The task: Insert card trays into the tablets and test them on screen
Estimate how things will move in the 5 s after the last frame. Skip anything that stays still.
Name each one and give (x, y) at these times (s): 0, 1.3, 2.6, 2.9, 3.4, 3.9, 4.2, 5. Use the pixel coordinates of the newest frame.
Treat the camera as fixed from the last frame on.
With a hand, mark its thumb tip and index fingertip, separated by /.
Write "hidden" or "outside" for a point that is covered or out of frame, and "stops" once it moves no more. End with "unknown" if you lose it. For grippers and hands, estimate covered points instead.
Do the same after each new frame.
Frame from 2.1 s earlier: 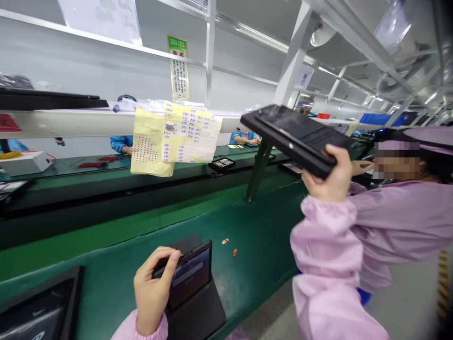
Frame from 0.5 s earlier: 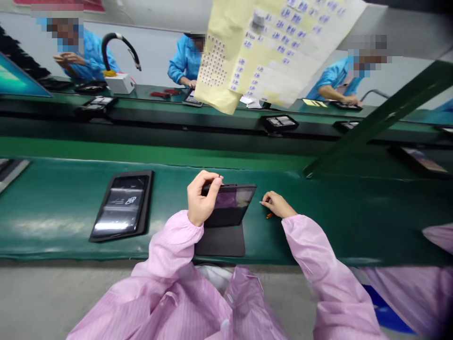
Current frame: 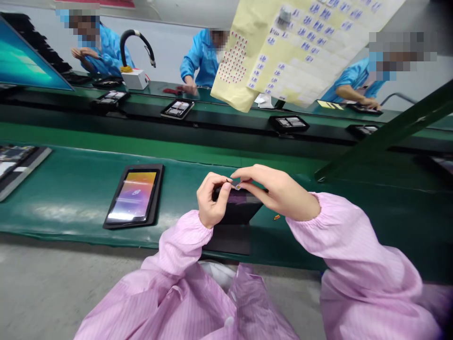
black tablet with colorful screen: (237, 205) (234, 208) (231, 189) stops
small white and red card tray: (234, 184) (228, 189) (230, 151) (229, 151) stops
left hand: (228, 184)/(230, 183) (229, 188)/(230, 186) (227, 150)/(227, 154) stops
right hand: (243, 184)/(231, 184) (234, 191)/(238, 199) (251, 189)/(253, 178) (249, 189)/(254, 178) (248, 189)/(252, 177) (248, 189)/(253, 177) (247, 194)/(253, 179) (259, 185)/(260, 167)

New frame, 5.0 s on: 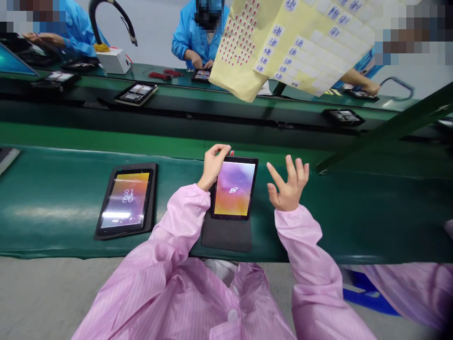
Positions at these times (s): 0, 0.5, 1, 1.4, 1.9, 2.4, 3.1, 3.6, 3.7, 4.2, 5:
right hand: (266, 185)/(267, 165) (251, 202)/(252, 185) (231, 191)/(234, 173) (219, 194)/(226, 175) (217, 221)/(223, 201) (219, 194)/(229, 174) (224, 214)/(227, 198) (216, 217)/(224, 196) (217, 220)/(224, 200) (225, 225)/(225, 207) (243, 199)/(236, 186)

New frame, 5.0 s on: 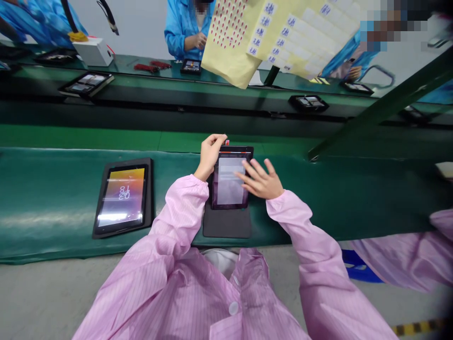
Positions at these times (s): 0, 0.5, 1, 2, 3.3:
black tablet with colorful screen: (231, 178) (231, 178) (225, 182) (214, 185) (222, 185)
small white and red card tray: (227, 143) (227, 143) (210, 157) (165, 196) (161, 198)
left hand: (226, 135)/(227, 141) (226, 135)/(227, 141) (206, 143)/(220, 153) (166, 199)/(175, 175) (162, 201)/(170, 178)
right hand: (242, 189)/(234, 176) (243, 210)/(233, 198) (209, 194)/(230, 172) (199, 215)/(207, 182) (212, 228)/(218, 197)

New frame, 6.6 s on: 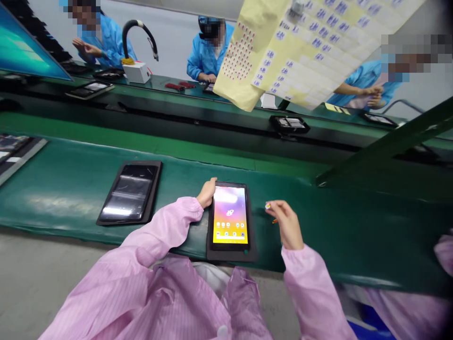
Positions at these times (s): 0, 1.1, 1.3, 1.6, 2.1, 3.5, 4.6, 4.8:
black tablet with colorful screen: (130, 193) (130, 193) (135, 193) (169, 205) (209, 218) (240, 209) (246, 210) (243, 211)
small white and red card tray: (268, 206) hidden hidden (188, 195) (233, 206) (263, 204) (263, 185) (248, 186)
black foam pad: (132, 195) (132, 195) (140, 194) (173, 207) (211, 223) (229, 233) stops

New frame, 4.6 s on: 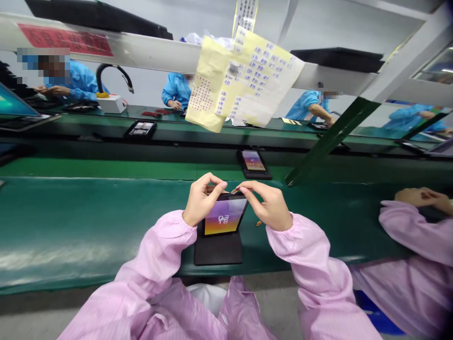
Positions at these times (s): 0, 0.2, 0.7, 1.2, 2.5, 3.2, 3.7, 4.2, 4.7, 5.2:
small white and red card tray: (234, 191) (223, 194) (221, 196) (221, 197) (216, 176) stops
left hand: (226, 186)/(222, 189) (218, 188)/(217, 192) (217, 190)/(217, 193) (216, 191)/(217, 197) (202, 181)/(221, 185) stops
right hand: (242, 190)/(235, 191) (229, 192)/(224, 195) (226, 196)/(223, 200) (225, 202)/(228, 210) (239, 203)/(239, 195) (240, 204)/(240, 195) (238, 204)/(238, 194) stops

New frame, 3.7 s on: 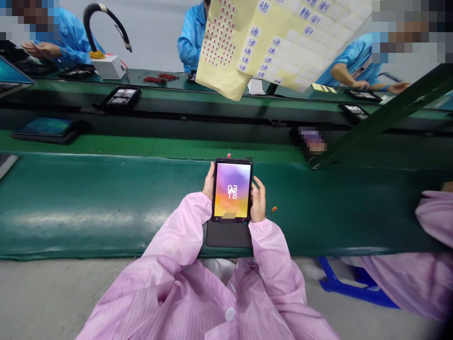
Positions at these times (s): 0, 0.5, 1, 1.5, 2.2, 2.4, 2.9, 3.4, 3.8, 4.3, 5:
right hand: (256, 189)/(255, 178) (257, 190)/(255, 178) (257, 189)/(255, 178) (257, 188)/(253, 176) (255, 187)/(252, 175) (255, 188)/(252, 176) (255, 187)/(252, 175) (256, 188)/(253, 176) (257, 189)/(255, 178) (232, 205)/(255, 176) (255, 192)/(264, 177)

